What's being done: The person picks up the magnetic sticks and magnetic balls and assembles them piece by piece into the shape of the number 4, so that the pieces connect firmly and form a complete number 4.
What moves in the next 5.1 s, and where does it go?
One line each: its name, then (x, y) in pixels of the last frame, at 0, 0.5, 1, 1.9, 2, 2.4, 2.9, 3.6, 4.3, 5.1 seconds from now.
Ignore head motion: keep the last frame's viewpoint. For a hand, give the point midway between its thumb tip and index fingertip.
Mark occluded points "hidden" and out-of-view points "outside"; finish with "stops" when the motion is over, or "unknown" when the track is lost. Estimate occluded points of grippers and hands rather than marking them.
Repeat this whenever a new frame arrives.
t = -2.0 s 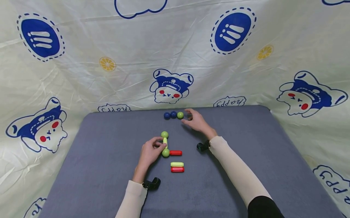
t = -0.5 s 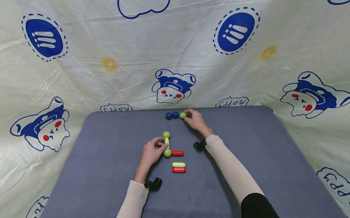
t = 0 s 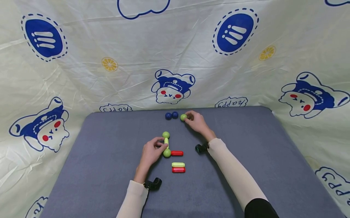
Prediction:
green magnetic ball: (184, 117) (184, 123) (184, 132) (188, 148) (188, 149) stops
right hand: (191, 116) (191, 122) (192, 132) (195, 148) (195, 148) (194, 150) (193, 150) (196, 148) (190, 164) (179, 164)

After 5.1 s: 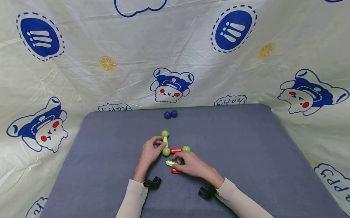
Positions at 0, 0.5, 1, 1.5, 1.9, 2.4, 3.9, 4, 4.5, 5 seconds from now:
yellow-green magnetic stick: (172, 163) (171, 164) (172, 158) (172, 147) (177, 139) (186, 132) (185, 138) stops
right hand: (178, 163) (177, 164) (179, 158) (179, 147) (185, 140) (193, 133) (192, 139) stops

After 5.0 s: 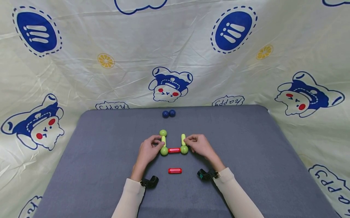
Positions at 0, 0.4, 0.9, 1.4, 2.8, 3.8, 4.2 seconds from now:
right hand: (190, 140) (190, 140) (189, 141) (190, 141) (190, 135) (186, 115) (181, 112)

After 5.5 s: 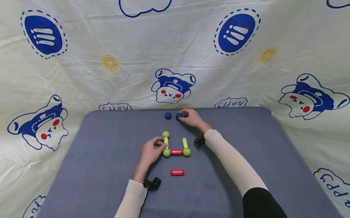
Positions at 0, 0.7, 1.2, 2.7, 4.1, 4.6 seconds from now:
blue magnetic ball: (179, 116) (182, 123) (182, 130) (184, 131) stops
right hand: (185, 116) (188, 121) (189, 129) (191, 131) stops

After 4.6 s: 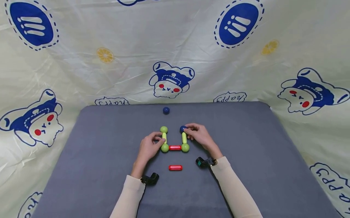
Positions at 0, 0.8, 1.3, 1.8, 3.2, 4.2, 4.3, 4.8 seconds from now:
green magnetic ball: (185, 148) (185, 148) (185, 148) (185, 148) (185, 146) (182, 141) stops
green and red stick-and-ball assembly: (167, 144) (167, 144) (167, 144) (167, 144) (166, 142) (164, 137) stops
left hand: (170, 137) (170, 137) (171, 137) (170, 136) (165, 145) (179, 163) (180, 164) (180, 168)
right hand: (191, 129) (190, 128) (192, 130) (193, 138) (191, 144) (188, 139) stops

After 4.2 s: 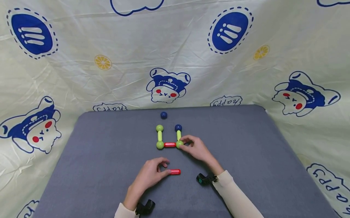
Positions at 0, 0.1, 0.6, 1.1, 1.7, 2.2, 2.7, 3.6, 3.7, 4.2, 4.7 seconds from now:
red magnetic stick: (174, 172) (174, 172) (174, 172) (174, 163) (173, 153) (174, 151) (177, 152) (180, 153) stops
left hand: (177, 166) (177, 168) (177, 172) (178, 164) (178, 154) (179, 153) (183, 155) (187, 154) (187, 154) (183, 151) (175, 142)

